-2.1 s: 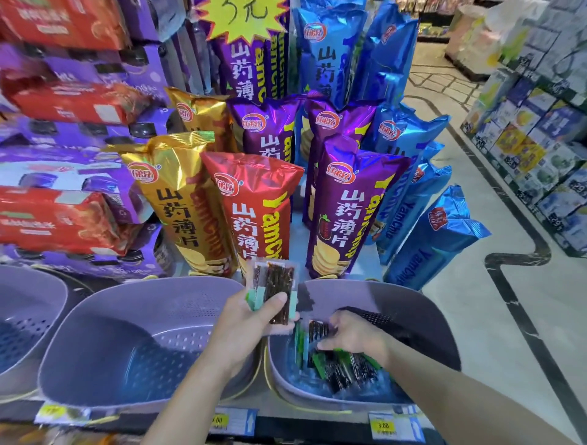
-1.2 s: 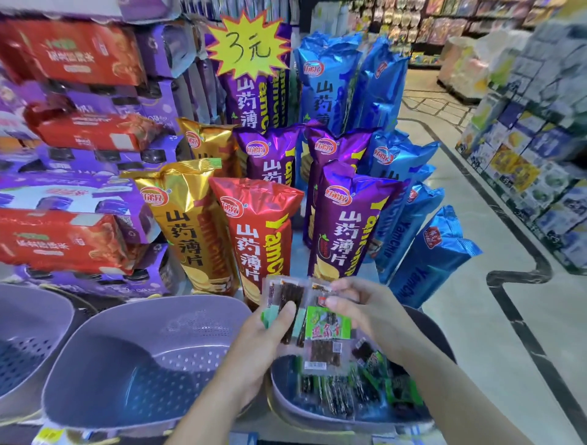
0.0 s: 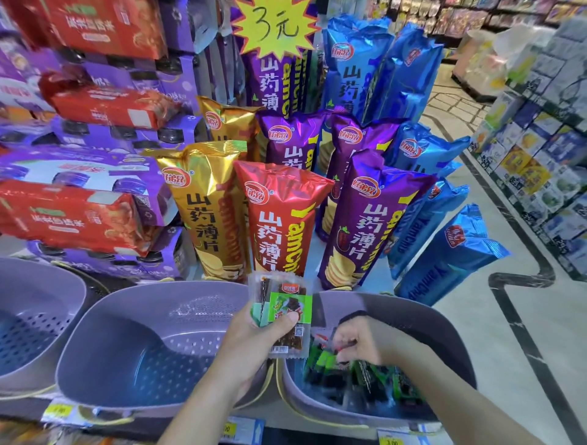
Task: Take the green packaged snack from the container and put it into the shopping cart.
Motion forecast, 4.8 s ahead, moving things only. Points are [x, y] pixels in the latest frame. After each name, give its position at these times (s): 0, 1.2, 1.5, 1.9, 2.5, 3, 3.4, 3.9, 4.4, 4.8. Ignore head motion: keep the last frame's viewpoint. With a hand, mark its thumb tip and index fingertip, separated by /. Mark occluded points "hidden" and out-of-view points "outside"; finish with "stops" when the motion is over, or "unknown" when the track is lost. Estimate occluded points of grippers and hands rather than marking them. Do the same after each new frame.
green snack packet: [269, 310] [288, 313] [286, 312] [284, 310] [281, 308] stops
green snack packet: [289, 317] [298, 314] [297, 314] [295, 312] [291, 312] [287, 310] stops
green snack packet: [332, 365] [313, 323] [313, 321] [312, 319] [308, 318] [300, 315] [299, 312] stops
green snack packet: hidden [366, 369] [364, 370] [363, 371] [341, 332] [322, 327] [320, 324] stops
left hand: [298, 319]/[292, 307] [320, 333]/[309, 312] [321, 330]/[311, 310] [321, 329]/[311, 309] [314, 322]/[305, 308] [318, 338]/[305, 313] [316, 335]/[304, 310] stops
right hand: [336, 359]/[338, 356] [381, 357]/[365, 348] [378, 361]/[374, 359] [356, 361]/[365, 358] [343, 296]/[339, 286] [340, 284]/[336, 294] [387, 378]/[381, 360] [385, 395]/[394, 387] [381, 407]/[393, 395] [381, 383]/[379, 356]

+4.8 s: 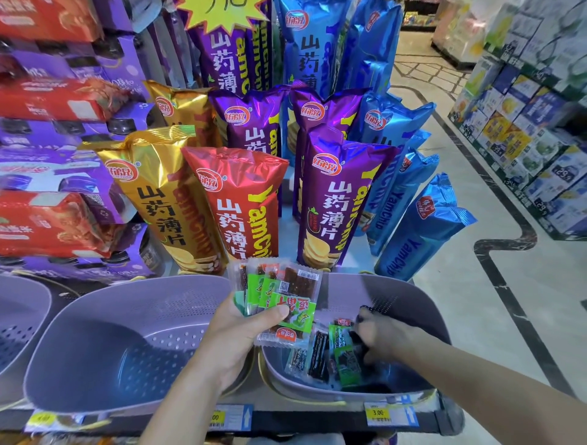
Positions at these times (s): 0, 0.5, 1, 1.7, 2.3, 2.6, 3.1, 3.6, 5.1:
green snack packet: [250, 295] [249, 296] [229, 308] outside hidden hidden hidden outside hidden
green snack packet: [259, 294] [258, 294] [237, 305] outside hidden hidden outside outside hidden
green snack packet: [271, 296] [270, 296] [251, 307] outside hidden hidden outside outside hidden
green snack packet: [294, 306] [294, 306] [276, 311] outside hidden hidden outside outside outside
green snack packet: [367, 353] [365, 354] [351, 294] [97, 419] outside outside outside outside outside
left hand: [288, 316]/[277, 293] [289, 314]/[282, 295] [284, 324]/[265, 302] outside unknown
right hand: [365, 358]/[363, 332] [372, 364]/[366, 350] [362, 312]/[356, 305] [122, 433]/[104, 433] outside outside outside outside outside

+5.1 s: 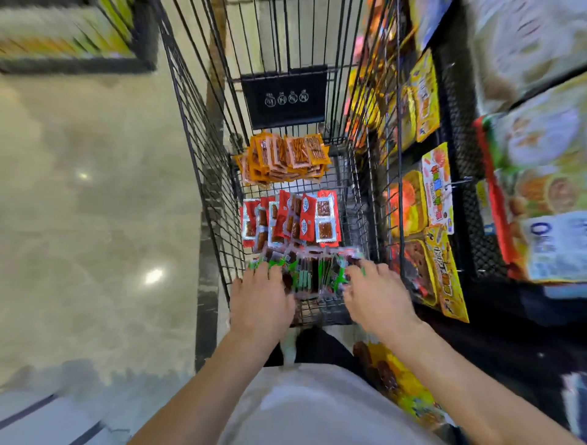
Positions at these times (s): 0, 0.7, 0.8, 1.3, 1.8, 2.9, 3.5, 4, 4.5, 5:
left hand: [291, 288]/[276, 266] [297, 406]/[299, 326] outside/[362, 389] outside unknown
right hand: [345, 287]/[353, 267] outside outside unknown

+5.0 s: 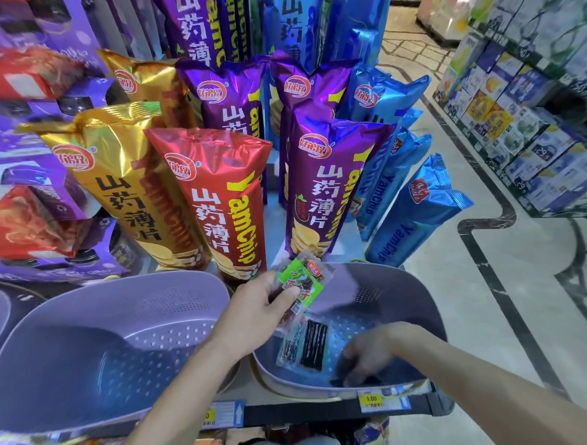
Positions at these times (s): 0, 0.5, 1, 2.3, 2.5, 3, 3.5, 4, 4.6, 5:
green snack packet: [299, 289] [291, 284] [287, 280] [244, 277] [243, 277] [255, 278] [255, 281] [214, 284] [215, 284] [197, 292]
green snack packet: [347, 369] [349, 372] [325, 368] [267, 282] [267, 282] [275, 284] [266, 285] [225, 287] [226, 286] [210, 292]
green snack packet: [313, 344] [313, 344] [313, 344] [305, 344] [305, 345] [332, 322] [297, 298] [258, 291] [260, 290] [246, 292]
green snack packet: hidden hidden hidden hidden hidden [294, 357] [294, 357] [292, 340] [292, 345] [306, 315]
left hand: [293, 285]/[291, 290] [290, 276]/[286, 282] [283, 273]/[283, 279] [261, 288]/[251, 265] [261, 288]/[251, 264] [267, 289]/[265, 269] [285, 310]/[270, 283] [244, 302]/[232, 287] [245, 301]/[232, 284] [232, 305]/[220, 289]
right hand: [347, 384]/[341, 374] [349, 376]/[356, 389] [325, 373]/[334, 369] [311, 339]/[313, 331] [310, 343]/[316, 330] [342, 312]/[343, 303] [305, 281]/[308, 265] [301, 333]/[286, 304] [318, 327]/[303, 327] [306, 308]/[297, 298]

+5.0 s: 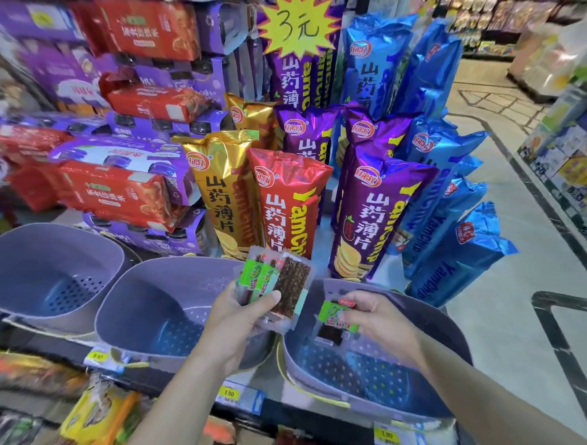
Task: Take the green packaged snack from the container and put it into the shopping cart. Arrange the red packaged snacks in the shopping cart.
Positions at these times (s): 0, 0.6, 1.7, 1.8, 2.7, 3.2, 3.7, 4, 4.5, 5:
green snack packet: [251, 278] outside hidden hidden outside outside outside stops
green snack packet: [260, 281] outside hidden hidden outside outside hidden hidden hidden hidden
green snack packet: [289, 288] [99, 416] outside outside outside outside outside stops
green snack packet: [336, 322] [231, 375] outside outside outside outside outside hidden hidden hidden
left hand: [276, 295]/[269, 280] outside/[61, 436] unknown
right hand: [337, 318]/[331, 307] [228, 349]/[214, 345] outside outside outside outside outside outside outside outside

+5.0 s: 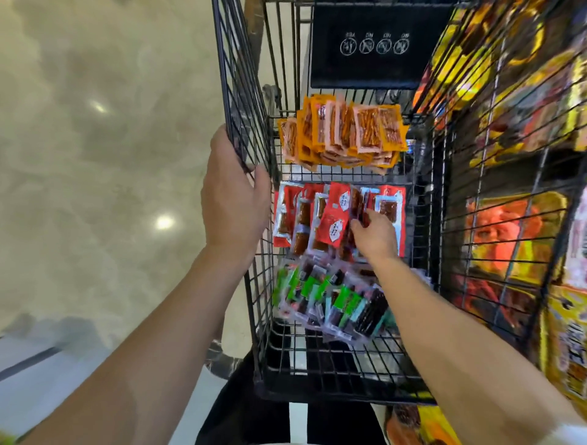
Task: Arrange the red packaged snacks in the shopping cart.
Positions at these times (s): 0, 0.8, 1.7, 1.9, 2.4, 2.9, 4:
red snack packet: [352, 223] [380, 218] [318, 236] [315, 236] [314, 234] [324, 232] [307, 228]
red snack packet: hidden hidden [373, 218] [372, 220] [385, 220] [354, 227] [339, 233]
left hand: [257, 160]/[233, 128] [363, 196]/[332, 154] [331, 217]/[325, 213] [330, 217]/[322, 214] [327, 217]/[321, 213] [342, 203]/[343, 207] [335, 222]/[323, 217]
right hand: [354, 219]/[363, 214] [395, 220]/[392, 209] [366, 222]/[402, 221] [372, 226]/[397, 220] [387, 227]/[396, 217] [350, 236]/[354, 215] [385, 225]/[403, 226]

